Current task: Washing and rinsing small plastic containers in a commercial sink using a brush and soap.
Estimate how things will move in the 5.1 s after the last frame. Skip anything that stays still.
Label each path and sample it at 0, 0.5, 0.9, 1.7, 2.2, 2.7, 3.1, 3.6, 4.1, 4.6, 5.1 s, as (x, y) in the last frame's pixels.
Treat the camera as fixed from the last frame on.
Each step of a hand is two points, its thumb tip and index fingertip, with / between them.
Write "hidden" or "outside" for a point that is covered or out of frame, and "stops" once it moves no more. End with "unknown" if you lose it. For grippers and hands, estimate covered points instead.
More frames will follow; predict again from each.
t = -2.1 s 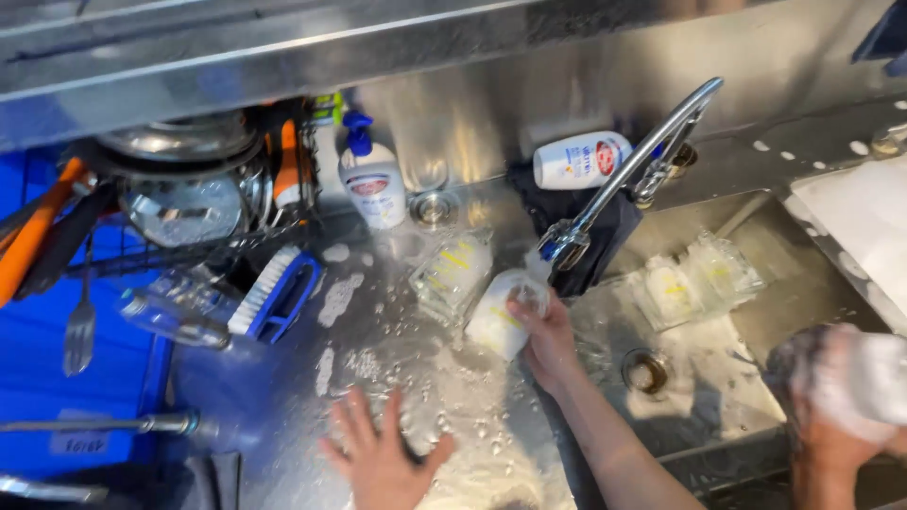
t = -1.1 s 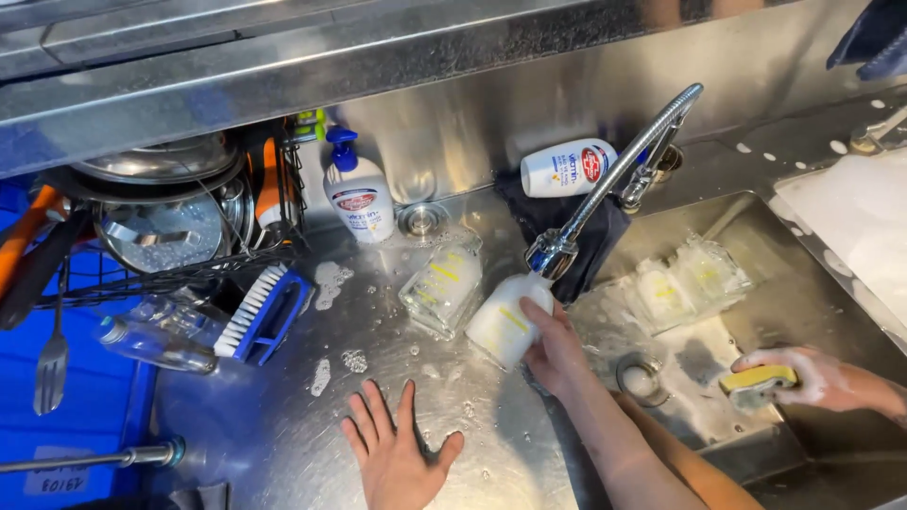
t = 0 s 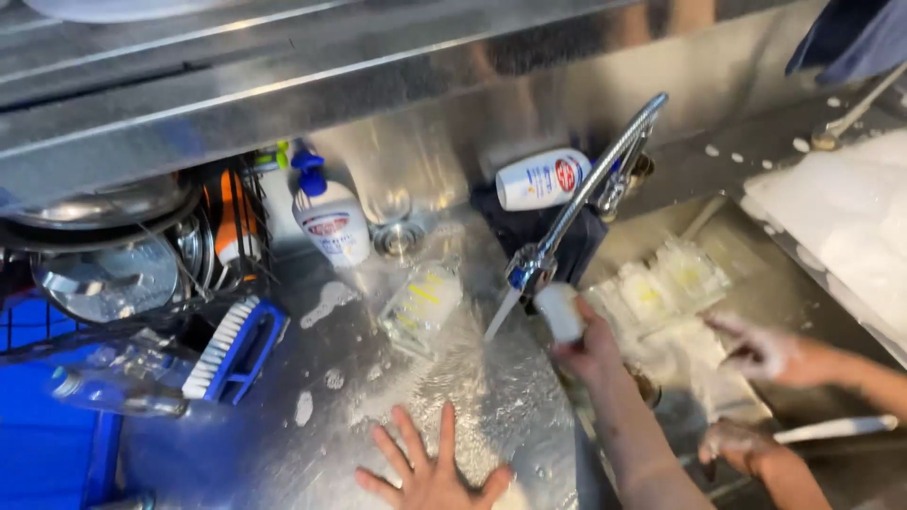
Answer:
clear flat bottle with yellow label: (560, 312) (583, 325) (608, 296) (606, 292) (593, 298) (500, 340) (494, 343) (498, 342) (494, 345) (521, 326) (506, 380)
left hand: (516, 463)/(445, 405) (510, 467)/(439, 404) (513, 466)/(437, 403) (513, 467)/(438, 408) (513, 467)/(439, 407) (512, 469)/(443, 408) (499, 469)/(445, 415) (488, 475)/(452, 432) (505, 469)/(477, 420) stops
right hand: (571, 297)/(555, 306) (592, 319)/(564, 316) (600, 303)/(570, 302) (599, 297)/(570, 304) (583, 300)/(556, 301) (516, 336)/(509, 325) (505, 343)/(511, 318) (509, 343)/(512, 321) (504, 354)/(515, 317) (535, 314)/(534, 308) (515, 344)/(514, 327)

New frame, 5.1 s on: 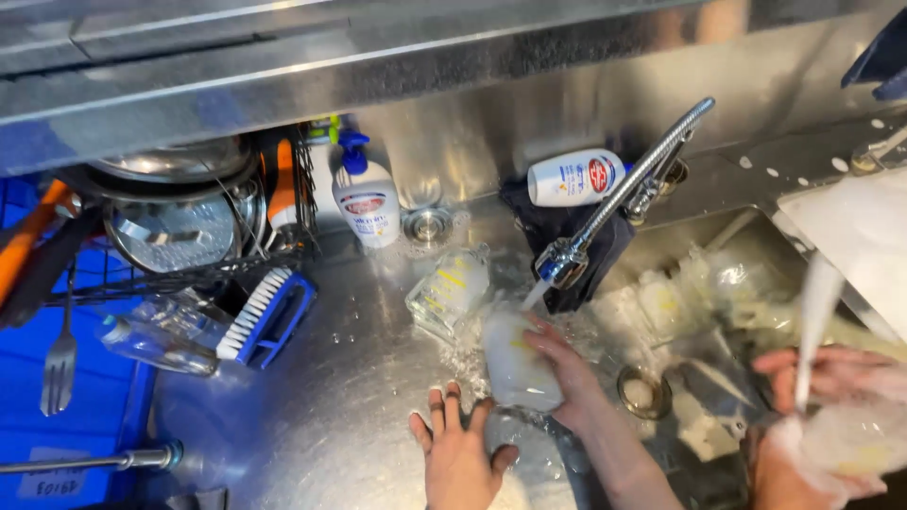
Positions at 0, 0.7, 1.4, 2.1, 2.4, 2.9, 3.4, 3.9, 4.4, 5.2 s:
clear flat bottle with yellow label: (519, 360) (521, 322) (443, 295) (390, 322) (383, 316) stops
clear flat bottle with yellow label: (449, 290) (449, 290) (449, 290) (516, 328) (518, 321) (533, 332) (511, 334) (458, 351) (431, 357) (450, 297)
clear flat bottle with yellow label: hidden hidden hidden (451, 293) (451, 293) (451, 293) (451, 293) (451, 293) (495, 302) (512, 321)
left hand: (513, 446)/(487, 393) (506, 346)/(498, 302) (433, 317)/(416, 255) (376, 330)/(352, 335) (421, 373)/(362, 348) (526, 427)/(532, 410) (444, 350)/(458, 346) (460, 326)/(479, 335) (432, 323)/(470, 327) (456, 296)/(449, 266)
right hand: (530, 327)/(530, 312) (544, 325)/(536, 327) (441, 277)/(485, 229) (512, 322)/(532, 302) (517, 320)/(531, 298) (552, 299)/(546, 293) (519, 311)/(504, 313) (473, 279)/(494, 268) (485, 288)/(519, 271) (515, 318)/(531, 299)

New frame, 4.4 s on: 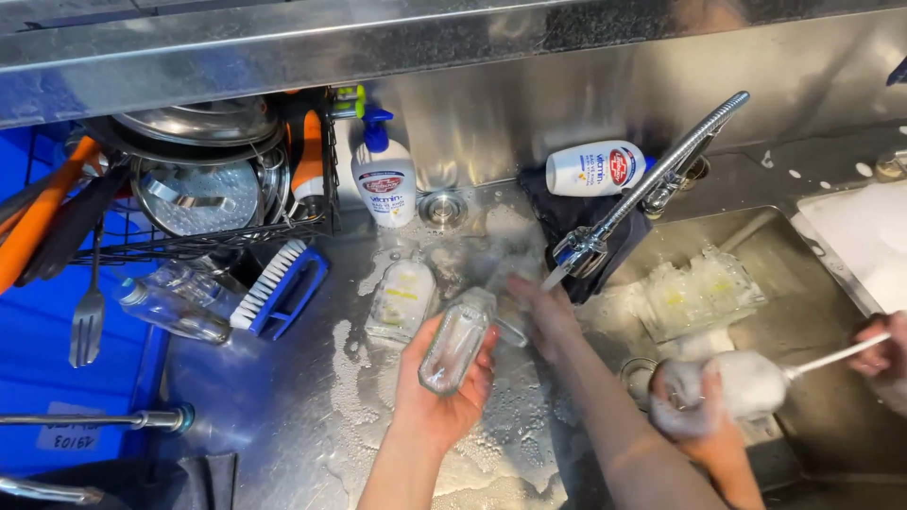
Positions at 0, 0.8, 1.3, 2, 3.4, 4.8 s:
clear flat bottle with yellow label: (456, 343) (468, 286) (471, 288) (471, 288) (538, 316) (559, 267)
clear flat bottle with yellow label: (510, 295) (527, 314) (507, 338) (509, 321) (456, 302) (478, 254)
left hand: (451, 312)/(487, 317) (470, 287)/(464, 258) (465, 352)/(464, 338) (459, 313)/(464, 302) (462, 281)/(431, 259) (523, 244)/(526, 246)
right hand: (502, 281)/(534, 265) (530, 311)/(547, 293) (523, 294)/(511, 291) (505, 301)/(498, 299) (532, 308)/(550, 292) (522, 298)/(519, 293)

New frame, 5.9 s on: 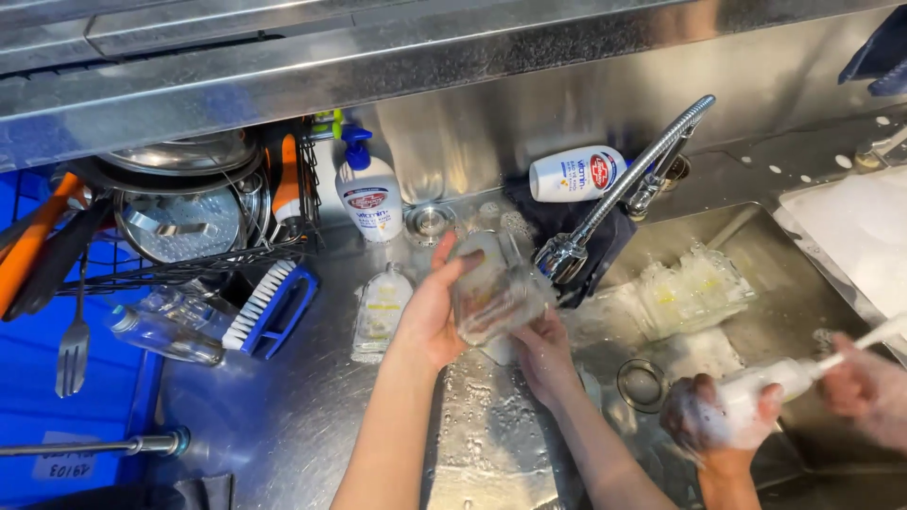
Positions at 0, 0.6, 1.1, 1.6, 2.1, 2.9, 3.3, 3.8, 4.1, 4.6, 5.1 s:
clear flat bottle with yellow label: (492, 288) (447, 339) (458, 360) (541, 338) (507, 349) (528, 323) (519, 323) (511, 336) (496, 333) (517, 336) (448, 334)
clear flat bottle with yellow label: (510, 337) (516, 309) (523, 320) (500, 307) (476, 294) (455, 294) (455, 294) (455, 294) (455, 294) (455, 294) (490, 320)
left hand: (481, 255)/(458, 238) (448, 314)/(427, 293) (473, 349)/(445, 316) (556, 335)/(526, 303) (474, 288)/(478, 277) (484, 307)/(485, 296) (451, 324)/(459, 306) (504, 326)/(481, 297) (487, 318)/(491, 317) (497, 317)/(488, 306) (451, 322)/(424, 299)
right hand: (503, 316)/(520, 319) (518, 322)/(523, 297) (527, 320)/(521, 309) (579, 313)/(560, 293) (531, 310)/(528, 309) (520, 307)/(538, 289) (519, 287)/(520, 283) (508, 292)/(500, 300) (527, 295)/(499, 312) (534, 283)/(503, 324) (452, 305)/(456, 267)

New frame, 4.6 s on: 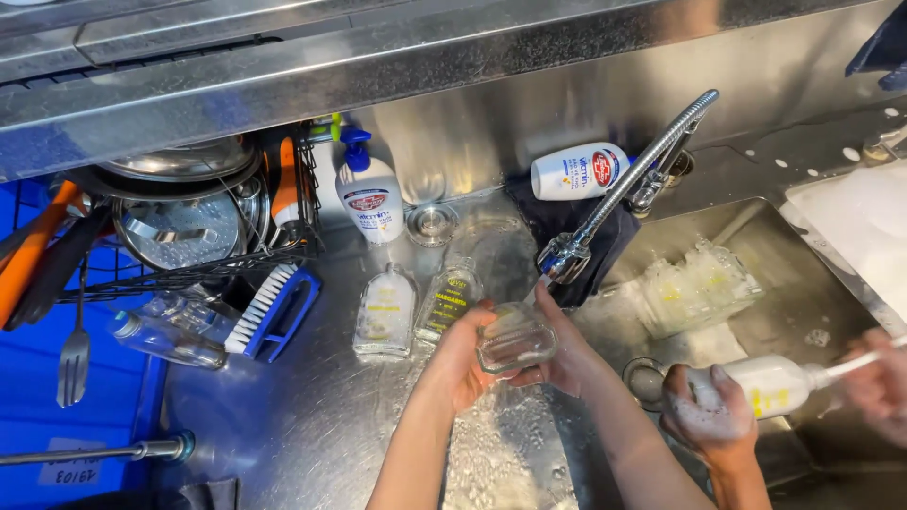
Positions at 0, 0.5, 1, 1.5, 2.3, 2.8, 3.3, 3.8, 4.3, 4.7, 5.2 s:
clear flat bottle with yellow label: (514, 337) (442, 336) (457, 314) (458, 280) (458, 280) (458, 280) (458, 280) (458, 280) (535, 335) (517, 328) (508, 343)
clear flat bottle with yellow label: (448, 300) (488, 324) (518, 341) (519, 326) (510, 312) (514, 311) (465, 310) (438, 319) (458, 328) (449, 287) (449, 287)
left hand: (497, 316)/(489, 305) (451, 322)/(424, 298) (471, 312)/(434, 278) (468, 292)/(468, 286) (463, 331)/(469, 320) (455, 317)/(471, 308) (456, 276)/(474, 300) (430, 290)/(440, 284) (466, 301)/(453, 281) (466, 396)/(458, 368) (477, 392)/(473, 359)
right hand: (535, 282)/(504, 323) (454, 304)/(458, 265) (507, 343)/(532, 295) (519, 319)/(544, 288) (519, 296)/(511, 289) (530, 296)/(509, 292) (486, 273)/(481, 311) (459, 321)/(472, 258) (519, 328)/(545, 301) (523, 324)/(548, 292) (527, 327)/(540, 295)

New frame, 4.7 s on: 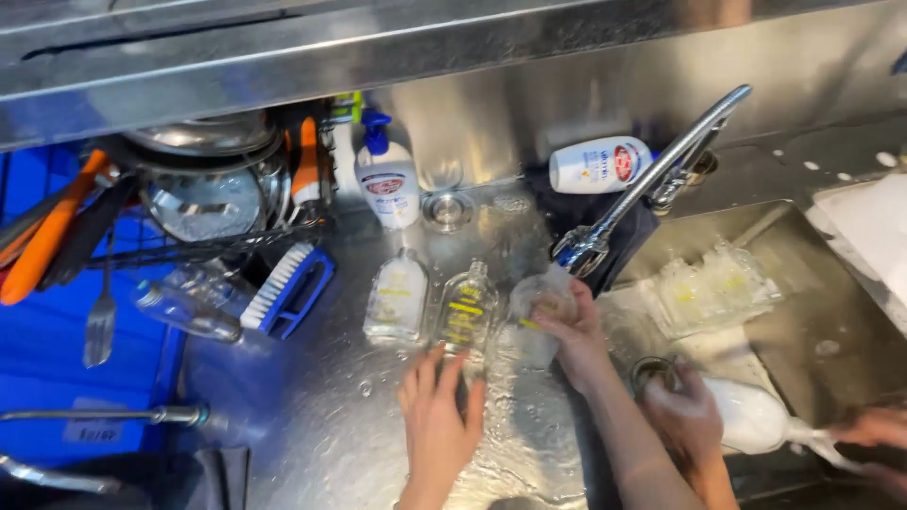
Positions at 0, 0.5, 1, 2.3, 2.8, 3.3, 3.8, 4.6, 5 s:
clear flat bottle with yellow label: (536, 317) (525, 331) (536, 294) (529, 312) (513, 299) (512, 308) (494, 300) (434, 251) (447, 263)
clear flat bottle with yellow label: (465, 312) (465, 312) (465, 312) (465, 312) (465, 312) (465, 312) (465, 312) (507, 294) (515, 321)
left hand: (476, 384)/(470, 356) (487, 381)/(484, 348) (471, 296)/(487, 295) (509, 345)/(504, 298) (484, 327)/(474, 295) (459, 327)/(461, 312) (506, 338)/(481, 311) (447, 263)/(434, 248) (460, 272)/(430, 247)
right hand: (536, 316)/(563, 286) (540, 319)/(555, 287) (537, 282)/(517, 296) (524, 312)/(533, 291) (515, 305)/(539, 285) (517, 299)/(536, 273) (534, 280)/(524, 276) (485, 315)/(520, 244) (507, 313)/(528, 284)

